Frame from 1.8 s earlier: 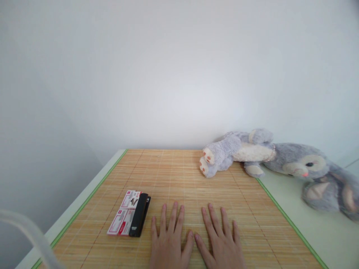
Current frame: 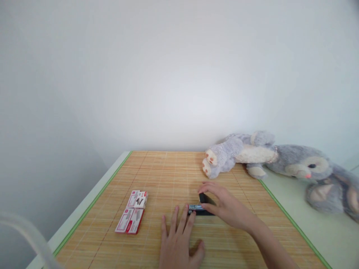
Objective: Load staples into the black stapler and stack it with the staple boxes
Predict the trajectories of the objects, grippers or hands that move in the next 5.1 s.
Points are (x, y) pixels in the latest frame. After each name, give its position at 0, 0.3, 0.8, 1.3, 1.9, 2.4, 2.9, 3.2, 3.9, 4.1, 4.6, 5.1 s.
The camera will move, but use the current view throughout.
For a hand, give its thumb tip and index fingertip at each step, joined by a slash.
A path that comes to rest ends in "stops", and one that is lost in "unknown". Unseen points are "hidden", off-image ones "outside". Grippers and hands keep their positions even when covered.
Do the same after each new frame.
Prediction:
black stapler: (202, 208) (214, 208) (214, 209) (214, 209) (214, 209) (214, 209) (214, 209) (214, 209) (214, 209) (216, 211) (211, 218) (212, 218)
red and white staple box with staple picture: (135, 221) (135, 221) (136, 218) (210, 245) (210, 243) (201, 242) (208, 241) (211, 240) (211, 243) stops
left hand: (194, 242)/(196, 212) (193, 239)/(196, 212) (142, 234)/(139, 215) (205, 255)/(205, 232) (199, 256)/(199, 238) (194, 253)/(194, 235) (194, 253)/(194, 235) (194, 254)/(194, 235) (192, 219)/(188, 201) (196, 222)/(196, 210) (197, 228)/(196, 215) (196, 227)/(196, 215)
right hand: (204, 204)/(200, 196) (242, 208)/(239, 201) (261, 222)/(256, 208) (224, 241)/(220, 251) (222, 258)/(214, 233) (207, 239)/(205, 245) (211, 233)/(212, 239) (222, 241)/(217, 231) (215, 243)/(209, 244) (208, 225)/(204, 222) (207, 219)/(204, 214) (225, 221)/(217, 210)

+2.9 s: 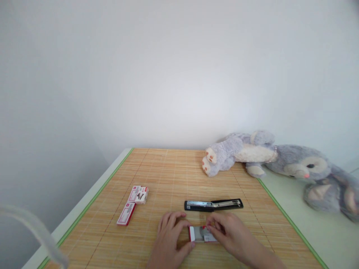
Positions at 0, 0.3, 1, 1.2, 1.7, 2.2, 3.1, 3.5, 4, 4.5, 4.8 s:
black stapler: (213, 205) (213, 205) (213, 205) (214, 207) (209, 213) (210, 214) (200, 212) (213, 207) (219, 221) (211, 223) (211, 224)
red and white staple box with staple picture: (205, 235) (208, 234) (208, 237) (209, 237) (209, 237) (209, 237) (209, 237) (211, 237) (196, 233) (201, 232) (201, 231)
left hand: (192, 246)/(192, 229) (192, 246)/(192, 229) (190, 214)/(187, 197) (195, 217)/(194, 206) (195, 223)/(195, 210) (195, 222)/(195, 210) (194, 221)/(194, 209) (199, 257)/(224, 239) (205, 259)/(196, 224) (204, 251)/(205, 223) (197, 245)/(192, 207)
right hand: (208, 227)/(210, 233) (219, 235)/(215, 226) (212, 236)/(207, 237) (206, 220)/(202, 217) (205, 214)/(203, 210) (222, 217)/(215, 206) (199, 219)/(203, 213) (209, 206)/(214, 207) (216, 215)/(216, 216) (210, 217)/(208, 218) (218, 214)/(213, 211)

